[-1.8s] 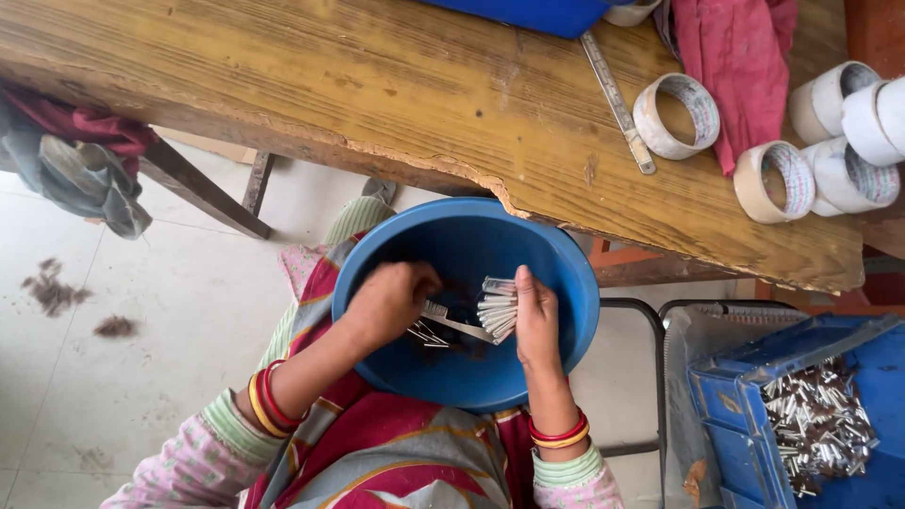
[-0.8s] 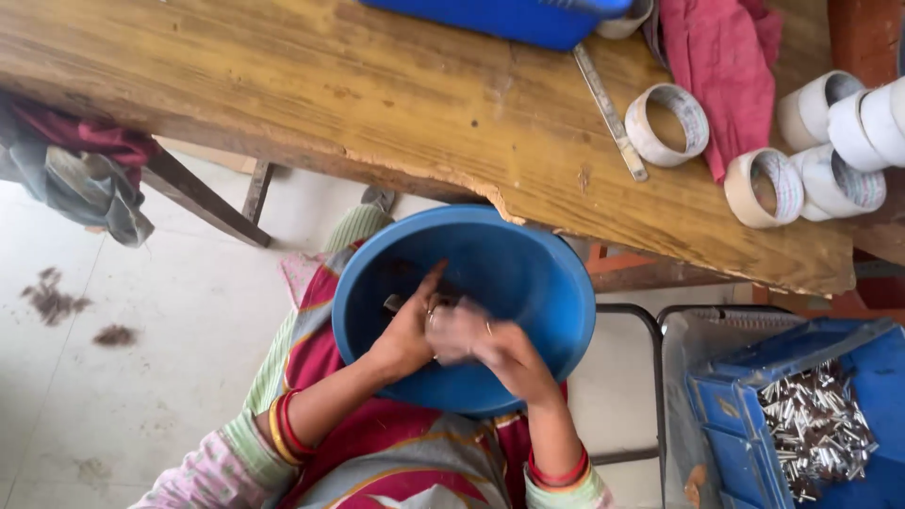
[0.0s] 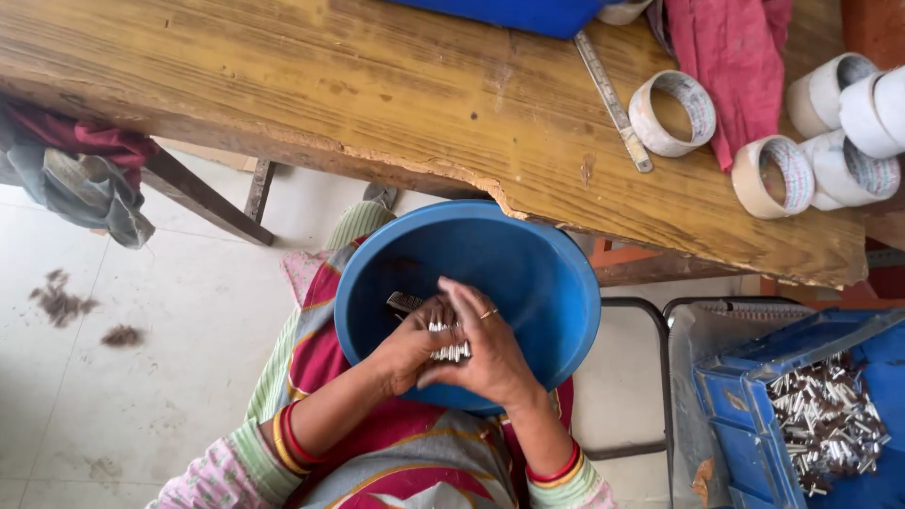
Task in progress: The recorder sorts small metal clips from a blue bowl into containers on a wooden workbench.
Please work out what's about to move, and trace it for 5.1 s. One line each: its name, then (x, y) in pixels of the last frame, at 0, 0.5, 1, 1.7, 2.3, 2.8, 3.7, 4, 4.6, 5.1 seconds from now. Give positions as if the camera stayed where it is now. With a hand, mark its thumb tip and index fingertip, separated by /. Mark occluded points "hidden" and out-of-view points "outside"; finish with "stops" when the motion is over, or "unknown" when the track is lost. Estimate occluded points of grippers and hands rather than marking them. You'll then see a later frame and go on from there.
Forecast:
bundle of metal ferrules with brown bristles: (447, 341) (454, 350) (498, 313) (435, 368) (439, 347) (424, 349) (421, 309) (429, 323) (446, 328) (449, 323)
metal comb: (406, 303) (406, 303) (406, 303) (406, 303) hidden hidden (445, 330) (439, 323) (471, 306) (461, 307)
left hand: (469, 331)/(473, 304) (466, 358)/(470, 293) (441, 352)/(457, 327) (462, 385)/(489, 303) (453, 324)/(464, 294) (440, 322)/(450, 289) (444, 333)/(422, 249) (445, 334)/(423, 245) (457, 344)/(448, 253) (462, 340)/(435, 244)
right hand: (423, 375)/(445, 285) (450, 339)/(468, 334) (518, 279)/(504, 295) (445, 331)/(456, 341) (417, 364)/(416, 294) (417, 349)/(418, 294) (470, 314)/(461, 308) (469, 310)/(462, 305) (474, 315)/(466, 302) (481, 308)/(474, 301)

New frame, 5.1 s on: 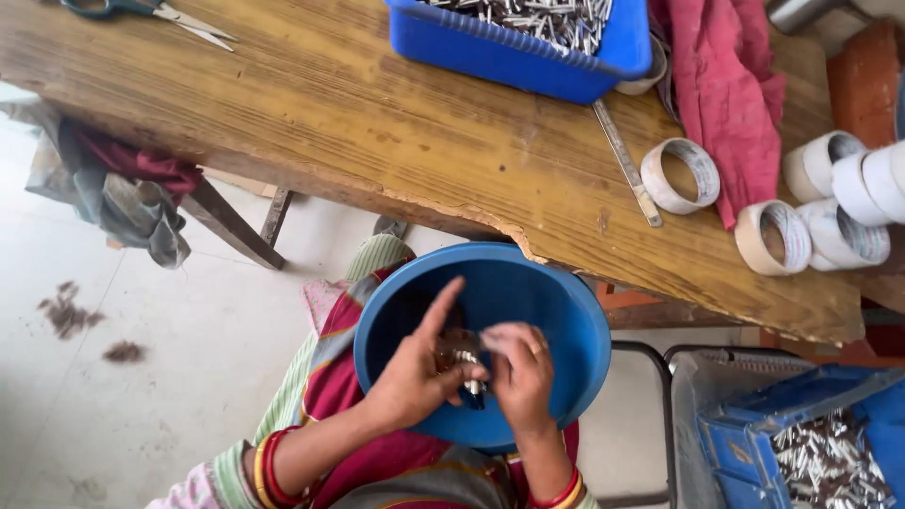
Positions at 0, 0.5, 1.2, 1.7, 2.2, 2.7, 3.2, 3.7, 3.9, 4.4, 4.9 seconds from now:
bundle of metal ferrules with brown bristles: (462, 358) (460, 362) (462, 365) (429, 371) (429, 358) (429, 362) (437, 354) (440, 352) (458, 362) (462, 395) (455, 370)
metal comb: (474, 342) (467, 361) (427, 324) (462, 321) (489, 319) (437, 356) (454, 358) (462, 357) (468, 331) (421, 327) (421, 327)
left hand: (475, 375)/(451, 281) (469, 379)/(450, 288) (474, 369)/(478, 346) (441, 345)/(450, 321) (442, 339)/(447, 302) (451, 370)/(430, 291) (456, 371)/(439, 283) (466, 372)/(447, 286) (470, 376)/(460, 287) (478, 374)/(477, 364) (469, 362)/(475, 332)
right hand: (491, 344)/(484, 337) (489, 350)/(483, 341) (434, 409)/(470, 320) (461, 354)/(458, 341) (498, 344)/(488, 330) (478, 350)/(466, 344) (483, 345)/(474, 339) (485, 344)/(475, 337) (489, 341)/(483, 335) (445, 410)/(445, 348) (429, 397)/(443, 316)

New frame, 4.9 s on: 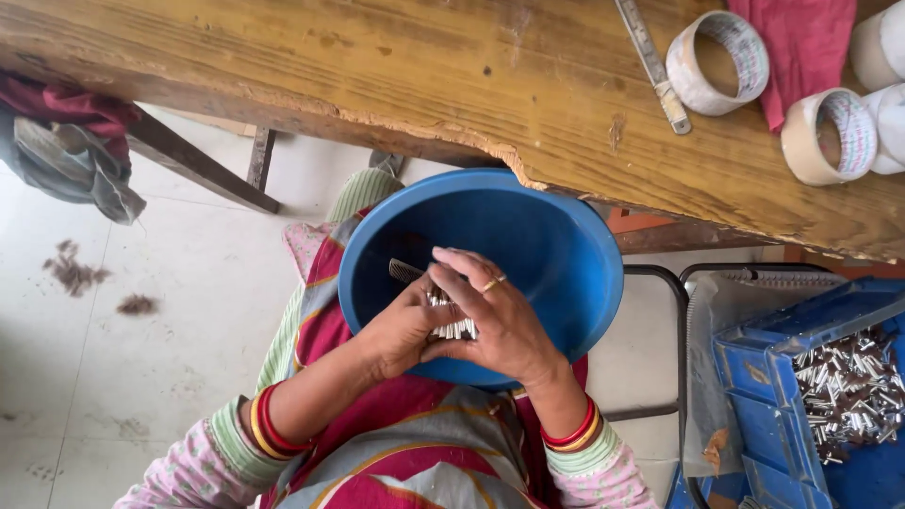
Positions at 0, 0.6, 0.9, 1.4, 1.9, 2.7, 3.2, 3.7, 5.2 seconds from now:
bundle of metal ferrules with brown bristles: (451, 320) (501, 273) (491, 278) (445, 333) (404, 313) (440, 316) (454, 316) (457, 317) (438, 345)
metal comb: (407, 271) (407, 271) (407, 271) (407, 271) (423, 279) (447, 291) (464, 290) (444, 282) (432, 272)
left hand: (466, 310)/(474, 275) (421, 311)/(431, 289) (431, 307)/(445, 260) (458, 331)/(467, 302) (418, 301)/(422, 266) (465, 341)/(451, 237) (474, 336)/(457, 229) (472, 334)/(459, 232) (449, 334)/(460, 298)
right hand: (424, 350)/(431, 264) (516, 244)/(520, 262) (499, 249)/(504, 264) (420, 365)/(415, 295) (447, 303)/(442, 289) (475, 299)/(467, 289) (483, 290)/(476, 283) (477, 290)/(471, 281) (411, 370)/(411, 297)

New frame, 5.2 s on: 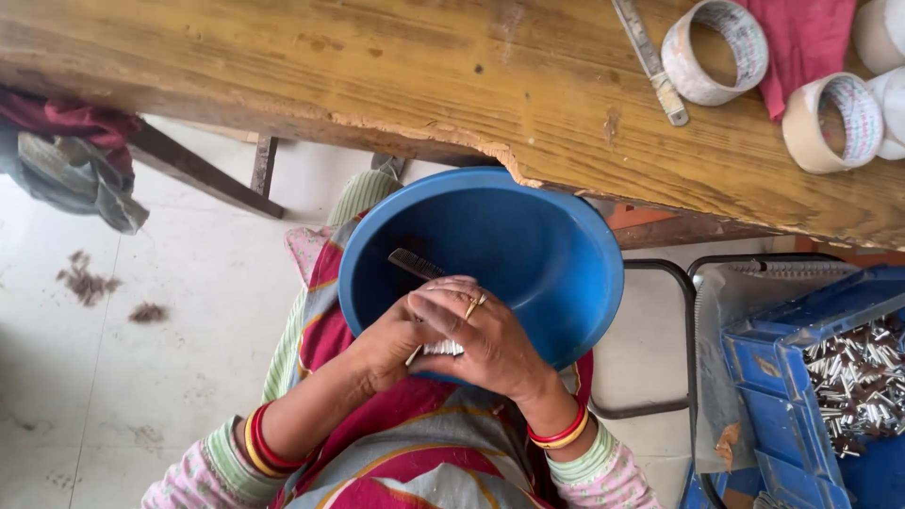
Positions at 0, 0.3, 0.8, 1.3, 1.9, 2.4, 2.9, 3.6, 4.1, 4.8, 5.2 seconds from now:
bundle of metal ferrules with brown bristles: (441, 345) (416, 316) (427, 294) (453, 312) (441, 296) (458, 311) (451, 303) (432, 311) (449, 321) (419, 288) (429, 288)
metal comb: (417, 264) (417, 264) (462, 277) (441, 280) (460, 283) (465, 268) (460, 269) (457, 274) (411, 276) (435, 296) (448, 308)
left hand: (452, 334)/(463, 298) (431, 302)/(440, 269) (436, 284)/(435, 238) (469, 333)/(452, 228) (466, 324)/(437, 215) (474, 323)/(441, 209) (464, 319)/(440, 213) (469, 316)/(466, 267) (447, 304)/(457, 287) (424, 273)/(430, 241) (449, 301)/(438, 235)
right hand: (414, 370)/(412, 298) (441, 300)/(447, 268) (493, 287)/(489, 278) (495, 285)/(486, 279) (492, 285)/(486, 278) (495, 275)/(490, 271) (493, 276)/(485, 270) (467, 291)/(455, 272) (419, 358)/(419, 285) (439, 312)/(447, 308) (490, 290)/(483, 286)

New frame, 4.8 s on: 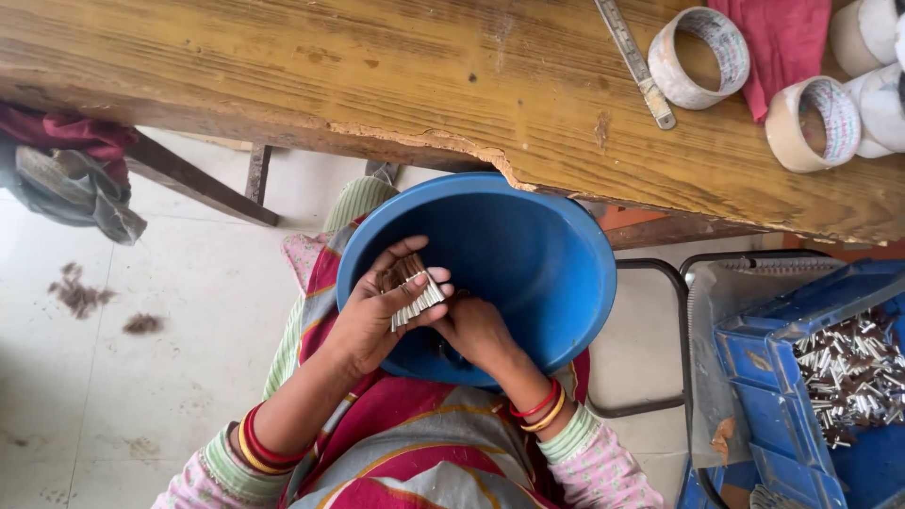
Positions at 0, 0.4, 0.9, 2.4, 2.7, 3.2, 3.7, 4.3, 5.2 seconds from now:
bundle of metal ferrules with brown bristles: (413, 293) (423, 292) (436, 305) (823, 376) hidden hidden hidden hidden hidden
metal comb: (430, 300) (444, 310) (471, 303) hidden hidden (508, 261) (505, 263) (464, 252) (423, 288)
dark-handled scissors: (450, 351) (450, 351) (450, 351) hidden hidden (495, 275) (490, 270) (460, 275) (449, 327)
small bunch of loose bristled ferrules: hidden hidden hidden hidden hidden (433, 312) (433, 312) (430, 301) (425, 280)
left hand: (417, 278)/(422, 246) (443, 304)/(430, 240) (467, 327)/(446, 220) (872, 364)/(832, 315) (818, 427)/(864, 369) (421, 315)/(419, 300) (401, 269)/(418, 236) (451, 334)/(471, 317) (437, 281)/(454, 274)
right hand: (434, 316)/(442, 311) (483, 292)/(476, 289) (482, 288)/(472, 281) (555, 252)/(559, 247) (559, 244)/(556, 240) (500, 262)/(497, 233) (494, 262)/(487, 233) (455, 260)/(450, 233) (456, 274)/(447, 261)

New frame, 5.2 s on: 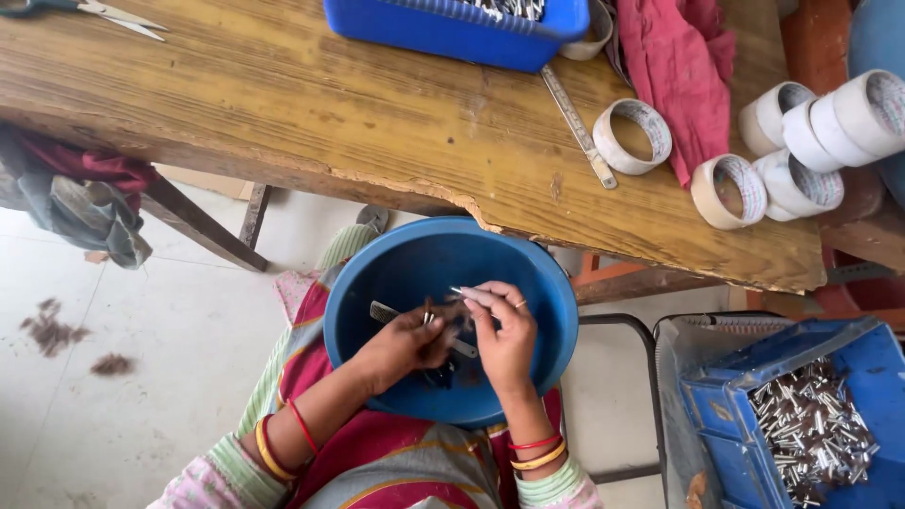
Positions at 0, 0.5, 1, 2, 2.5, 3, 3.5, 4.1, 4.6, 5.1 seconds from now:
small bunch of loose bristled ferrules: (430, 318) (433, 328) (425, 323) (459, 352) (453, 351) (416, 341) (426, 337) stops
tuft of brown bristles: (455, 314) (461, 327) (453, 325) (617, 392) hidden hidden hidden hidden hidden hidden
left hand: (440, 320)/(455, 315) (449, 320)/(457, 292) (426, 292)/(445, 289) (445, 349)/(451, 342) (443, 350)/(450, 343) (409, 356)/(415, 352) (429, 344)/(437, 339) (437, 340)/(434, 287) (445, 336)/(455, 318) (439, 318)/(448, 301)
right hand: (460, 312)/(452, 299) (443, 344)/(451, 293) (440, 334)/(442, 310) (631, 394)/(655, 387) (468, 375)/(471, 357) (492, 348)/(493, 344) (554, 397)/(568, 360) (432, 338)/(427, 305) (409, 363)/(412, 299) (428, 337)/(428, 309)

